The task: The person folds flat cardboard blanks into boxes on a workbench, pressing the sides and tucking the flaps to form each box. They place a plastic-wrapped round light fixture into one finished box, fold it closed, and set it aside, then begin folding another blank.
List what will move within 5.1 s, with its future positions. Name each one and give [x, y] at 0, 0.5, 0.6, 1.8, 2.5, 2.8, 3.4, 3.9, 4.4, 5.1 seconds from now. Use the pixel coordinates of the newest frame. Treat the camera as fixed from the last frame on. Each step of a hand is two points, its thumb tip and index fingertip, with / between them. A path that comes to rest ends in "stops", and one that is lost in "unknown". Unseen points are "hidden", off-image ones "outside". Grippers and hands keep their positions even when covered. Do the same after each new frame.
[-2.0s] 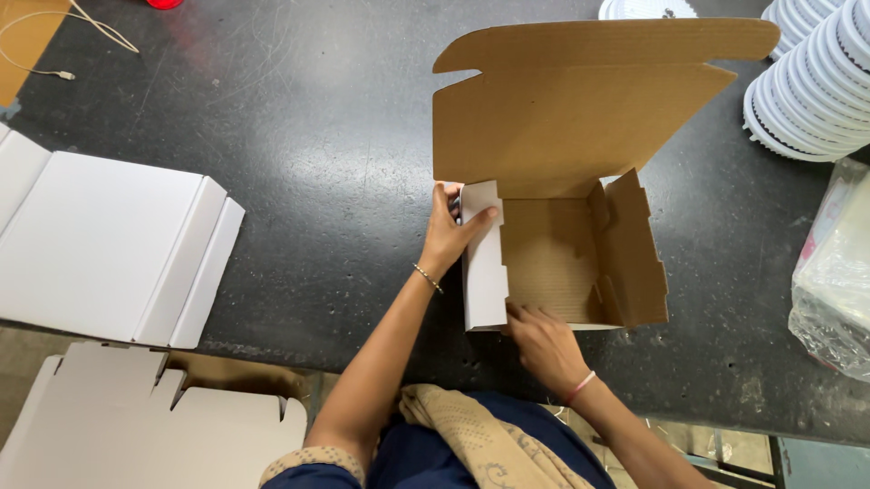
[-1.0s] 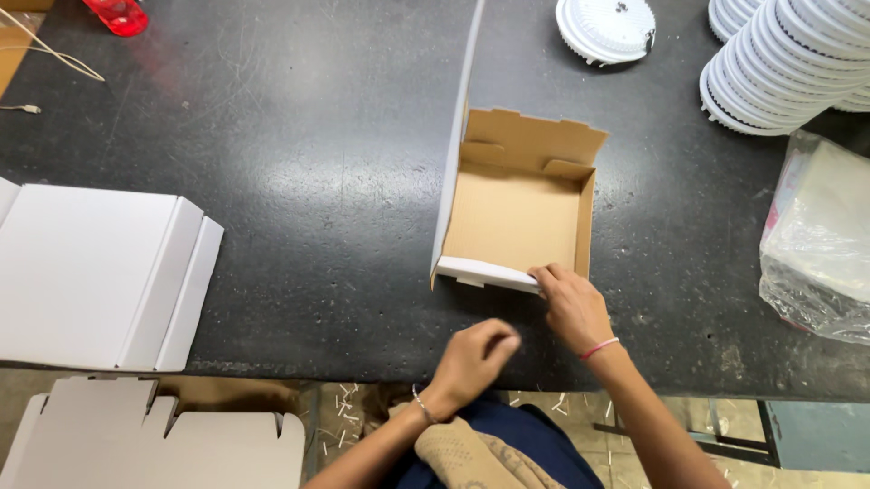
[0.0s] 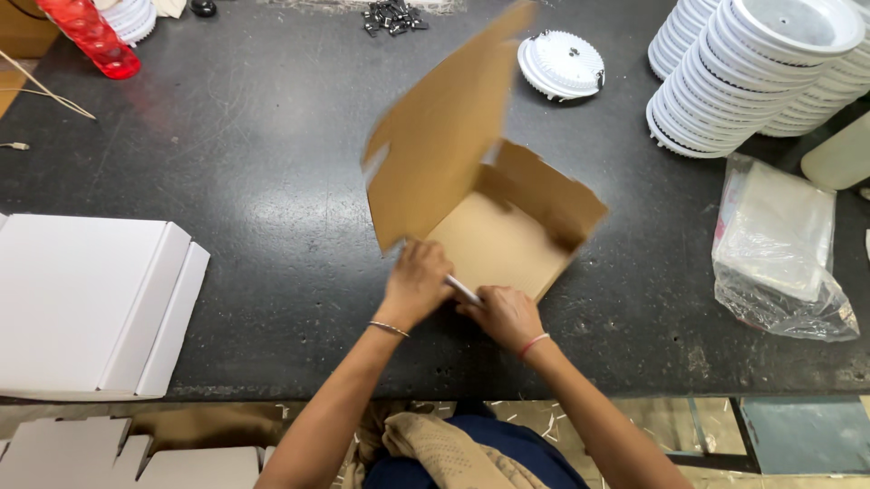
white and brown cardboard box: [478, 204] [520, 214] [524, 221] [531, 216] [530, 212] [525, 211] [505, 180] [492, 176] [495, 176] [469, 228]
left hand: [449, 285]/[442, 277] [495, 334]/[484, 301] [462, 313]/[461, 308] [478, 290]/[468, 268] [501, 297]/[483, 296] [508, 291]/[483, 296] [501, 259]/[485, 265] [492, 255]/[474, 265] [498, 253]/[477, 266] [480, 279]/[479, 267]
right hand: [462, 309]/[484, 308] [583, 266]/[564, 256] [574, 287]/[561, 276] [546, 275]/[529, 260] [514, 298]/[523, 278] [507, 292]/[528, 280] [530, 259]/[550, 246] [546, 243]/[552, 223] [497, 282]/[492, 279] [536, 338]/[528, 308]

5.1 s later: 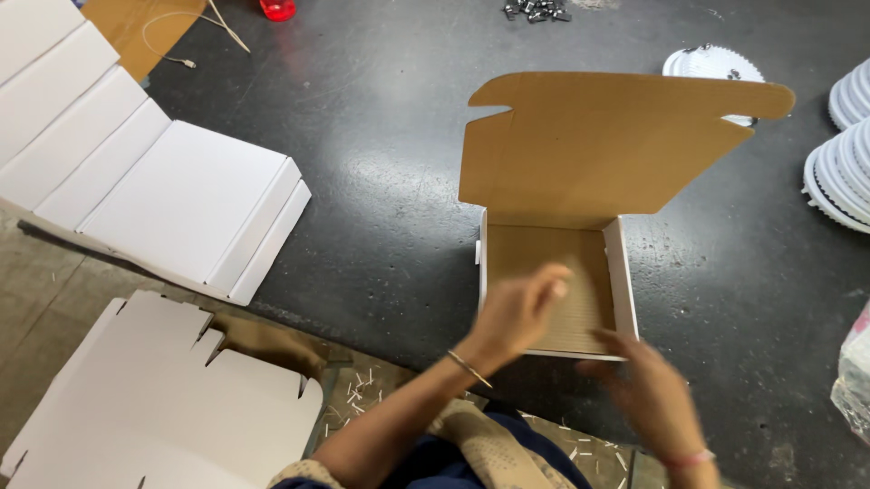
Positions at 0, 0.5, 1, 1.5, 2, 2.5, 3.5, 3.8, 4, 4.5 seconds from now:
white and brown cardboard box: [557, 238] [549, 234] [563, 242] [634, 208] [399, 188] [391, 182] [383, 176] stops
round white light fixture: [715, 68] [715, 68] [715, 68] [715, 68] [715, 68] [715, 68] [717, 88] [714, 97] [688, 153] [608, 299]
round white light fixture: [709, 99] [709, 99] [709, 99] [709, 99] [709, 99] [709, 99] [701, 96] [698, 104] [672, 158] [598, 312]
small cardboard scrap: [477, 253] [482, 249] [489, 250] [422, 272] [382, 290] [333, 311] stops
left hand: [557, 294]/[559, 281] [466, 249]/[469, 254] [482, 240]/[491, 250] [417, 273]/[418, 276] [354, 288]/[334, 265] [396, 286]/[395, 273] [435, 335]/[428, 325] [431, 340]/[424, 330] [434, 344]/[428, 334] [550, 322]/[542, 306]
right hand: [598, 371]/[598, 337] [578, 358]/[559, 344] [595, 364]/[573, 348] [627, 336]/[628, 315] [397, 315]/[386, 291] [563, 254]/[560, 244] [668, 126]/[674, 106] [665, 144]/[671, 122] [655, 209]/[656, 187] [604, 373]/[601, 353]

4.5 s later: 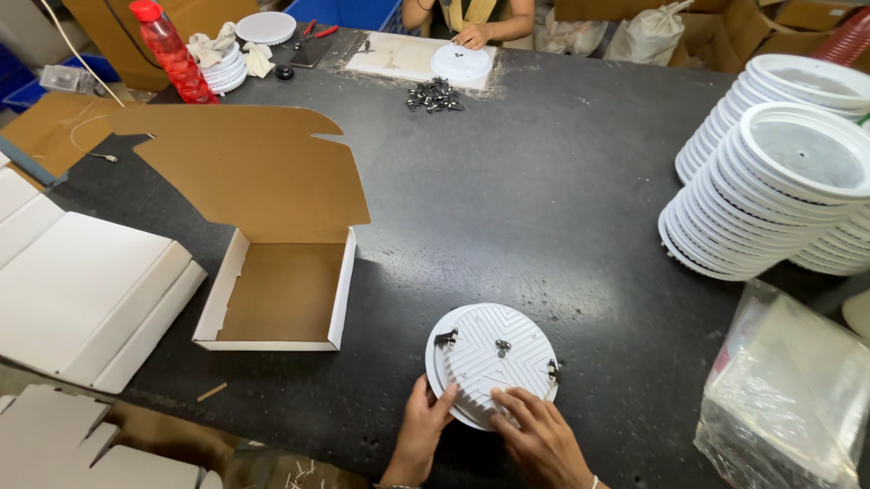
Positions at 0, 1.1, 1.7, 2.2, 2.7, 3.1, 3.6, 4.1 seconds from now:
round white light fixture: [498, 357] [645, 286] [619, 324] [619, 324] [619, 324] [615, 324] [609, 330] [605, 324]
round white light fixture: [487, 372] [483, 347] [482, 342] [469, 348] [477, 348] stops
left hand: [450, 386]/[449, 370] [431, 333]/[441, 333] [397, 318]/[444, 304] [420, 329]/[432, 315] [429, 322]/[421, 304] [553, 305]/[560, 311] [565, 343]/[548, 310] [571, 337]/[560, 300]
right hand: [504, 437]/[497, 415] [663, 317]/[681, 300] [439, 416]/[436, 361] [474, 315]/[492, 280] [573, 391]/[574, 366] [569, 361]/[569, 321] [579, 291]/[592, 263] [627, 326]/[662, 311]

